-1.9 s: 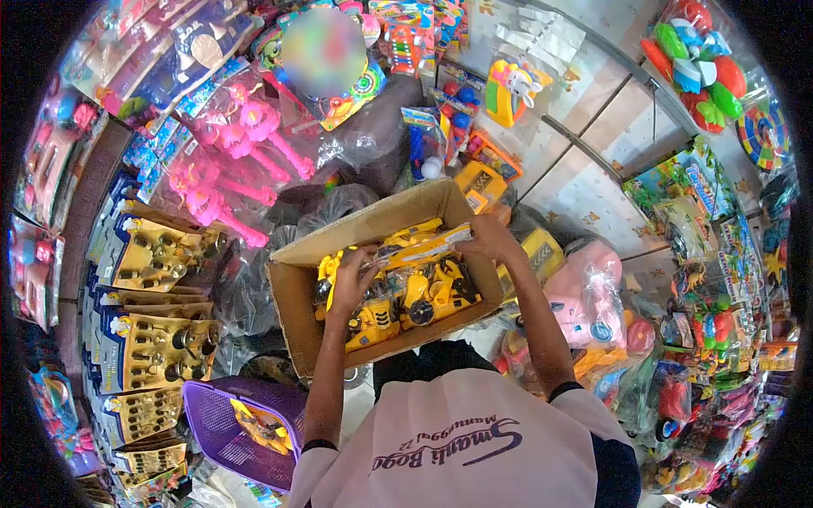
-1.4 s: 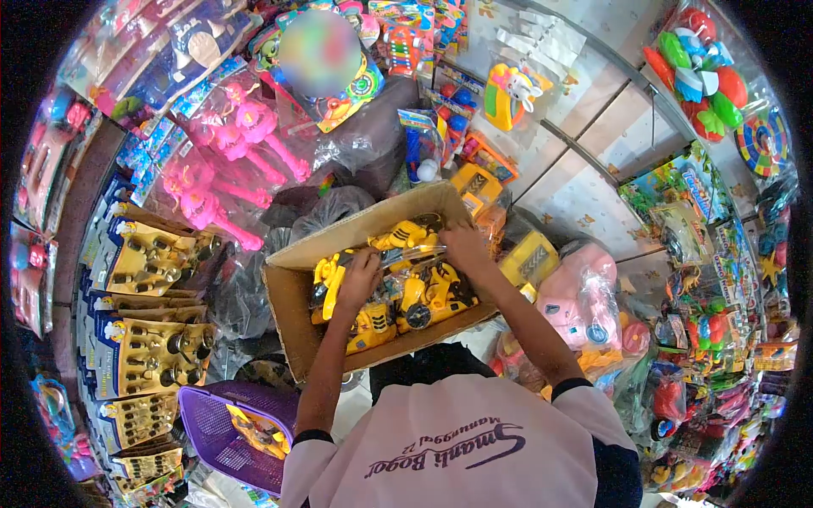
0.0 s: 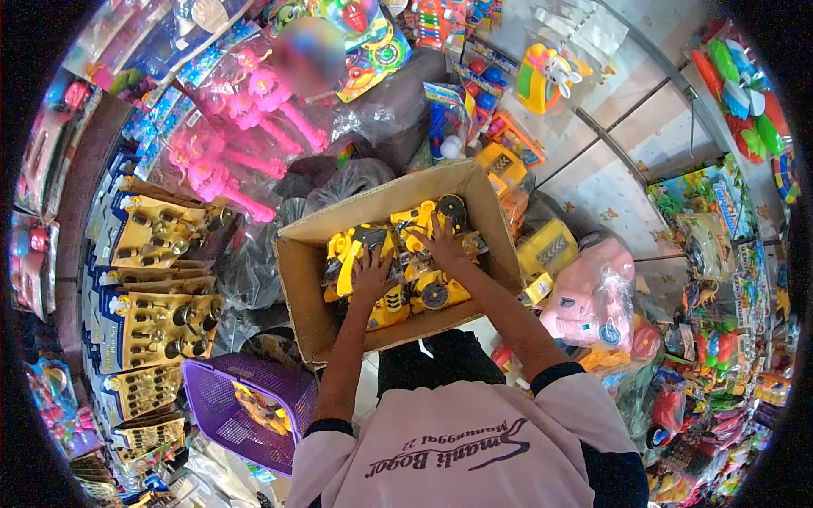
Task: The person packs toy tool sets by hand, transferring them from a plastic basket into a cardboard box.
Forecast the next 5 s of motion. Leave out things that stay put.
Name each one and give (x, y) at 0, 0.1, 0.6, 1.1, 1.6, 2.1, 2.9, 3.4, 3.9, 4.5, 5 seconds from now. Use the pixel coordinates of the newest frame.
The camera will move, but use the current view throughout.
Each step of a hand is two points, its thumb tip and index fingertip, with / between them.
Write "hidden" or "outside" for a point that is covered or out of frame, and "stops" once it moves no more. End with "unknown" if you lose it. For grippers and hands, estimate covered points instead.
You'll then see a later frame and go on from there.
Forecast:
bagged yellow toy tool set with grinder: (262, 409) (262, 409) (262, 409) (262, 409) (262, 409) (262, 409) (262, 409) (262, 409) (262, 409) (255, 409) (228, 422)
left hand: (399, 283)/(391, 251) (398, 284)/(393, 253) (398, 284)/(393, 256) (377, 326)/(383, 315) (396, 391)/(395, 385) (384, 387)/(383, 385) (346, 448)/(345, 442) (292, 487)/(300, 480) (220, 421)/(222, 405) (238, 382)/(239, 369) (205, 406)/(203, 394)
right hand: (436, 258)/(415, 229) (433, 256)/(414, 231) (418, 269)/(412, 229) (451, 279)/(449, 258) (437, 381)/(434, 378) (438, 427)/(436, 425) (417, 469)/(417, 467) (355, 451)/(354, 446) (257, 463)/(259, 458) (254, 415)/(265, 403) (243, 435)/(245, 434)

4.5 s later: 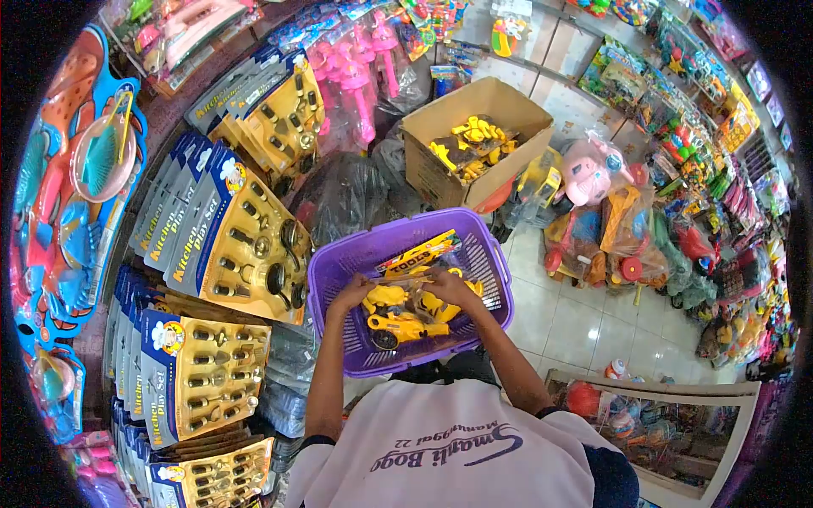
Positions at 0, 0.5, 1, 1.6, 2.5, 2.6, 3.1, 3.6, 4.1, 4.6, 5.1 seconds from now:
bagged yellow toy tool set with grinder: (406, 307) (404, 284) (380, 282) (352, 286) (303, 273) (304, 271) (315, 253) (423, 217) (554, 178) (564, 166) (516, 125)
bagged yellow toy tool set with jigsaw: (420, 260) (420, 260) (420, 260) (431, 287) (425, 284) (428, 275) (446, 263) (494, 260) (586, 219) (585, 205) (539, 161)
left hand: (377, 283)/(367, 281) (363, 282)/(353, 274) (344, 297)/(345, 284) (321, 293)/(320, 285) (253, 299)/(258, 284) (251, 300)/(256, 283) (260, 285)/(265, 269) (389, 255)/(385, 234) (559, 218)/(550, 200) (557, 185)/(546, 174) (500, 136)/(490, 130)
right hand: (422, 286)/(426, 272) (438, 270)/(441, 268) (424, 265)/(430, 232) (420, 264)/(424, 247) (452, 255)/(462, 247) (460, 256)/(472, 249) (512, 240)/(520, 232) (552, 219)/(565, 202) (619, 162)/(628, 155) (633, 155)/(634, 138) (581, 115)/(565, 109)

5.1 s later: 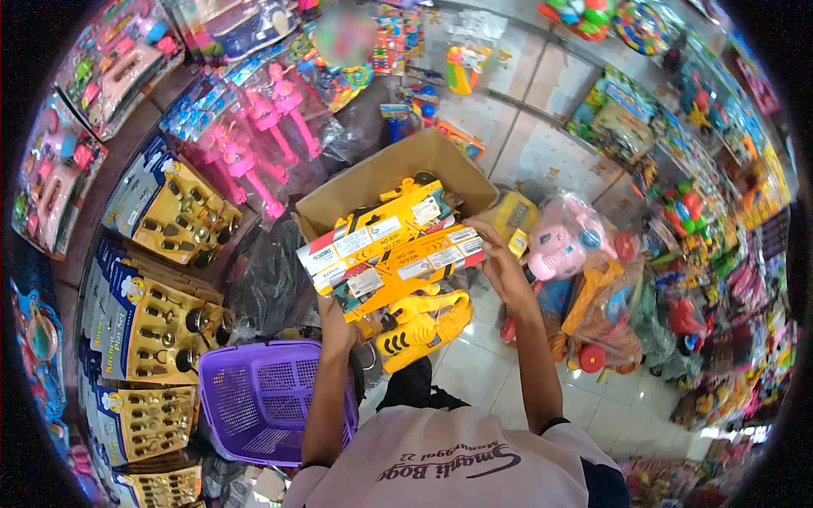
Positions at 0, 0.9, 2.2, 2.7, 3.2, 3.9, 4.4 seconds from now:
bagged yellow toy tool set with grinder: (381, 254) (376, 162) (373, 256) (373, 245) (371, 247) (371, 245) (365, 245)
bagged yellow toy tool set with jigsaw: (417, 298) (410, 198) (432, 199) (430, 212) (425, 216) stops
left hand: (340, 283)/(337, 267) (347, 169)/(351, 162) (340, 227)/(337, 229) (352, 220)/(325, 213) (378, 230)/(366, 210) (396, 229)/(372, 212) (353, 219)/(341, 213)
right hand: (486, 242)/(469, 223) (439, 135)/(438, 123) (445, 145)/(440, 152) (435, 164)/(431, 172) (422, 180)/(430, 168) (409, 222)/(400, 196) (428, 191)/(426, 179)

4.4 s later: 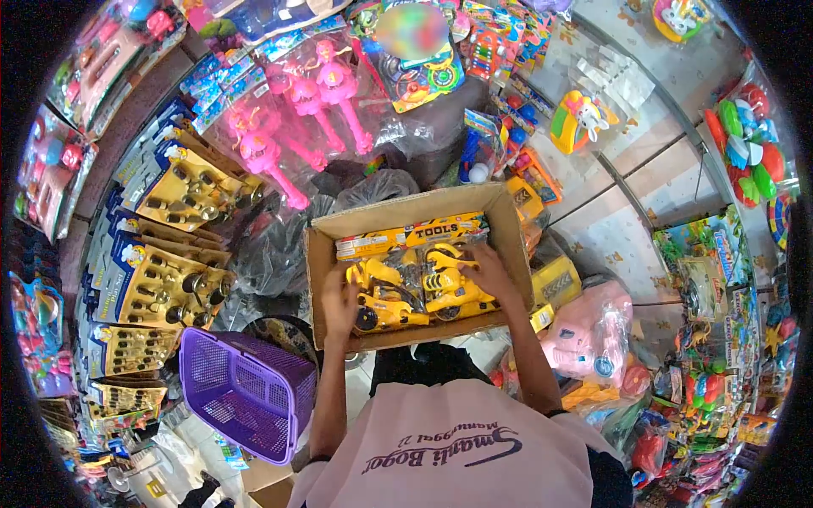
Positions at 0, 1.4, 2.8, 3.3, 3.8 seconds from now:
brown cardboard box: (418, 269) (421, 298) (421, 266) (416, 254) (421, 270)
left hand: (358, 281)/(348, 266) (321, 360)/(320, 345) (319, 213)/(320, 213) (312, 223)/(312, 209) (317, 263)/(307, 235)
right hand: (460, 270)/(467, 249) (541, 351)/(536, 338) (494, 183)/(492, 181) (504, 185)/(502, 171) (515, 231)/(519, 206)

